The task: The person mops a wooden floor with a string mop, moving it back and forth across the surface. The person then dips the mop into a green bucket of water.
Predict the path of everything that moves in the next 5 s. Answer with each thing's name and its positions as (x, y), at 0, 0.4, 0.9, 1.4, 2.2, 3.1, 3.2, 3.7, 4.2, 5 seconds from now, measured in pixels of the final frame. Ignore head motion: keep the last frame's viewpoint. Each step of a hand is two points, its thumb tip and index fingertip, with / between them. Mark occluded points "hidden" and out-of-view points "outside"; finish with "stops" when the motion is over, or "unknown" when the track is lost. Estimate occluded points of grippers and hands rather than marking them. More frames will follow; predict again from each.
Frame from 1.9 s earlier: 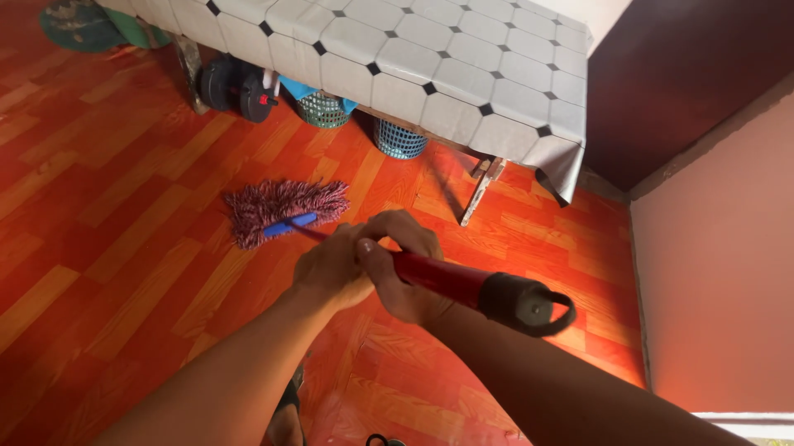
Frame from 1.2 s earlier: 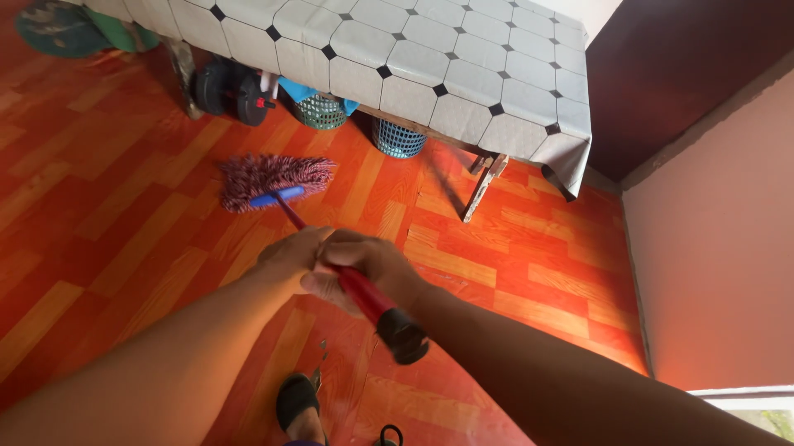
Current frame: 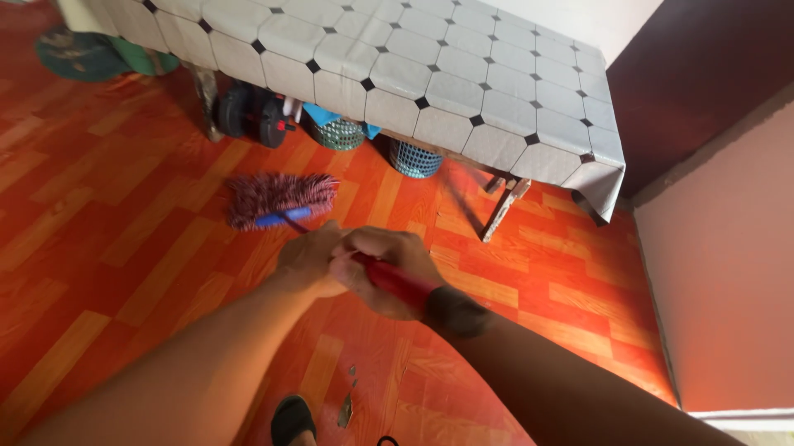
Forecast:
string mop with red handle: (303, 230) (296, 253) (233, 205) (277, 218) (351, 175) (363, 215) (358, 203) (344, 195) (317, 217) (318, 175)
left hand: (369, 262)/(359, 245) (401, 254)/(386, 252) (288, 254)/(284, 237) (346, 246)/(339, 234) (373, 232)/(380, 210) (405, 277)/(392, 279) (381, 264)/(388, 265) (362, 255)/(378, 245) (364, 286)/(384, 282) (334, 236)/(351, 229)
right hand: (334, 269)/(341, 255) (359, 247)/(355, 242) (228, 284)/(241, 249) (287, 231)/(311, 251) (352, 202)/(353, 198) (383, 237)/(379, 252) (357, 229)/(353, 237) (316, 225)/(323, 235) (313, 235)/(320, 244) (264, 201)/(276, 211)

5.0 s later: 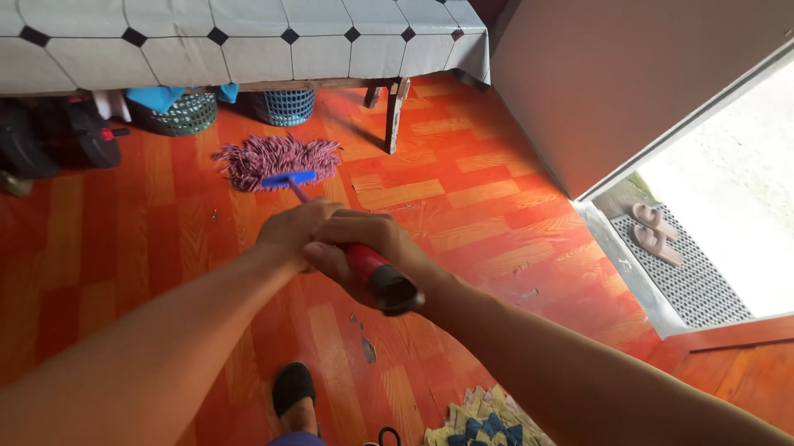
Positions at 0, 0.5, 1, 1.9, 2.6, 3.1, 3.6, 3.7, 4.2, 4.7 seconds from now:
string mop with red handle: (304, 198) (302, 242) (254, 180) (187, 286) outside (49, 428) outside outside outside outside
left hand: (335, 240)/(342, 225) (353, 272)/(347, 263) (292, 191)/(294, 209) (259, 289)/(246, 286) (219, 430)/(196, 412) (164, 416)/(153, 389) outside outside (76, 423)/(58, 399) outside
right hand: (310, 253)/(321, 254) (349, 281)/(342, 278) (262, 232)/(263, 222) (232, 354)/(230, 342) outside outside outside outside outside outside

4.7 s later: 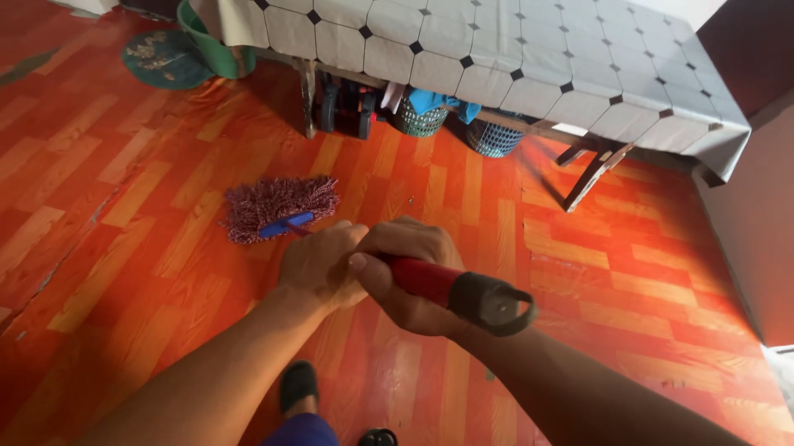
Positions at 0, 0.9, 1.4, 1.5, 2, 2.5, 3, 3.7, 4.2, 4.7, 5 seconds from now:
string mop with red handle: (304, 233) (229, 160) (184, 148) (174, 140) (127, 131) (151, 142) (133, 104) outside (34, 13) outside (16, 1)
left hand: (377, 263)/(355, 259) (273, 210)/(271, 201) (249, 203)/(245, 187) (238, 200)/(235, 185) (188, 169)/(196, 186) (201, 202)/(215, 177) (186, 166)/(188, 171) (59, 150)/(63, 142) (91, 59)/(95, 71) (62, 77)/(79, 76) (74, 48)/(86, 69)
right hand: (358, 264)/(366, 269) (210, 204)/(223, 204) (155, 163)/(184, 179) (148, 159)/(167, 166) (56, 159)/(67, 155) (83, 156)/(110, 174) (53, 140)/(61, 131) outside outside outside outside

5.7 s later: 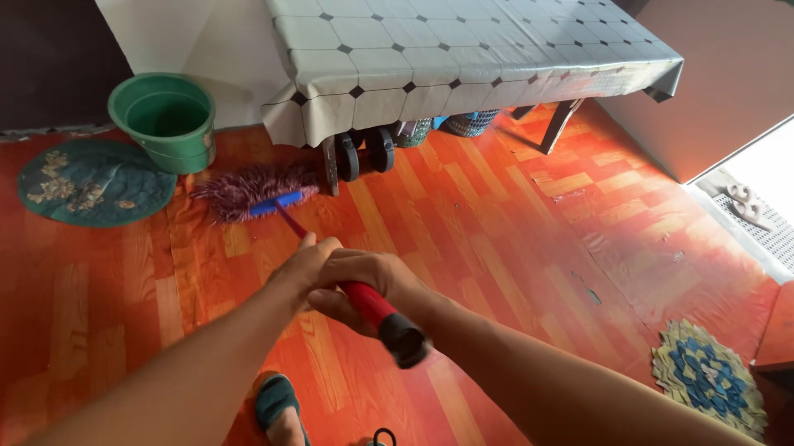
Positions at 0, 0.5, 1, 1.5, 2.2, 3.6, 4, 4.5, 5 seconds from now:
string mop with red handle: (300, 232) (270, 205) (279, 202) (287, 176) (257, 35) outside outside outside outside
left hand: (334, 241)/(318, 241) (308, 233)/(308, 234) (328, 207)/(334, 217) (332, 201)/(338, 203) (262, 79)/(259, 81) outside outside outside outside
right hand: (315, 306)/(318, 302) (273, 277)/(283, 271) (300, 241)/(310, 238) (311, 203)/(320, 189) (216, 26)/(232, 29) outside outside outside outside

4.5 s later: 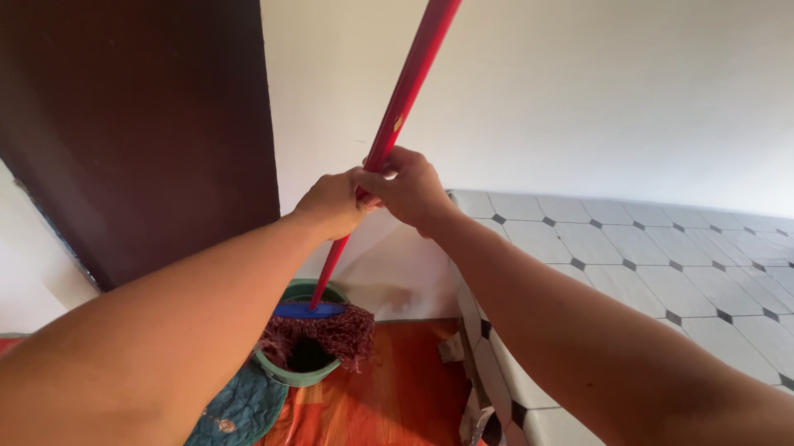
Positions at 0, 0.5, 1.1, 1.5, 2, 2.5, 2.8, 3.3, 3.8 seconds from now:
string mop with red handle: (361, 195) (374, 217) (379, 198) (339, 182) (345, 168) (333, 172) (341, 172) (332, 156) (326, 147)
left hand: (379, 198)/(369, 190) (369, 234)/(361, 226) (371, 222)/(367, 217) (353, 193)/(345, 192) (349, 190)/(343, 197) (337, 187)/(331, 195) (343, 184)/(340, 189) (336, 159)/(331, 166) (334, 145)/(325, 153)
right hand: (359, 177)/(368, 177) (355, 212)/(370, 221) (361, 198)/(375, 202) (334, 156)/(346, 157) (336, 168)/(347, 172) (324, 169)/(335, 168) (338, 160)/(345, 163) (336, 141)/(332, 139) (322, 118)/(326, 135)

